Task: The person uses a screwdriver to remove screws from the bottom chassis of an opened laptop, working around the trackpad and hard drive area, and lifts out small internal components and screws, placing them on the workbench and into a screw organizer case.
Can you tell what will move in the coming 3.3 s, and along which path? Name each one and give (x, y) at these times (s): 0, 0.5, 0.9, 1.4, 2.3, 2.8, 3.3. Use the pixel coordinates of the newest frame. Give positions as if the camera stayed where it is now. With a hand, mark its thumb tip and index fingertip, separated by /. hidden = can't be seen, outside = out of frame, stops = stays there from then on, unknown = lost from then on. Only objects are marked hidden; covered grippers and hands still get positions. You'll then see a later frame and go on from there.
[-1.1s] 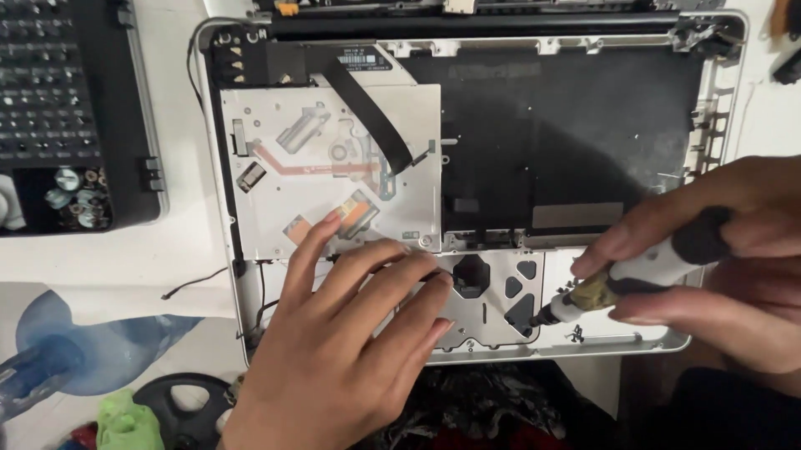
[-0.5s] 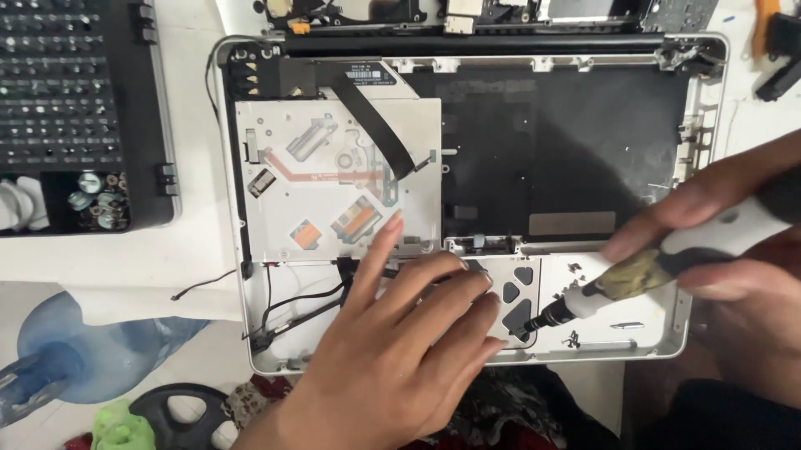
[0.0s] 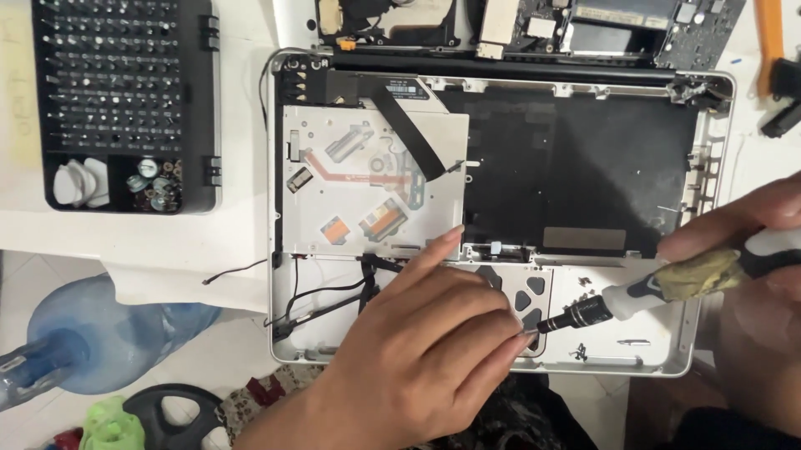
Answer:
black and white precision screwdriver with yellowish tape: (695, 276) (708, 291) (707, 301) (728, 276) (726, 267) (724, 173) outside
left hand: (533, 339)/(512, 335) (516, 317)/(484, 332) (507, 301)/(477, 326) (521, 315)/(501, 322) (542, 347)/(489, 332) (404, 295)/(348, 247) (350, 169)/(306, 91)
right hand: (749, 271)/(764, 228) (768, 281)/(695, 271) outside/(700, 272) outside/(766, 254) (785, 304)/outside outside outside

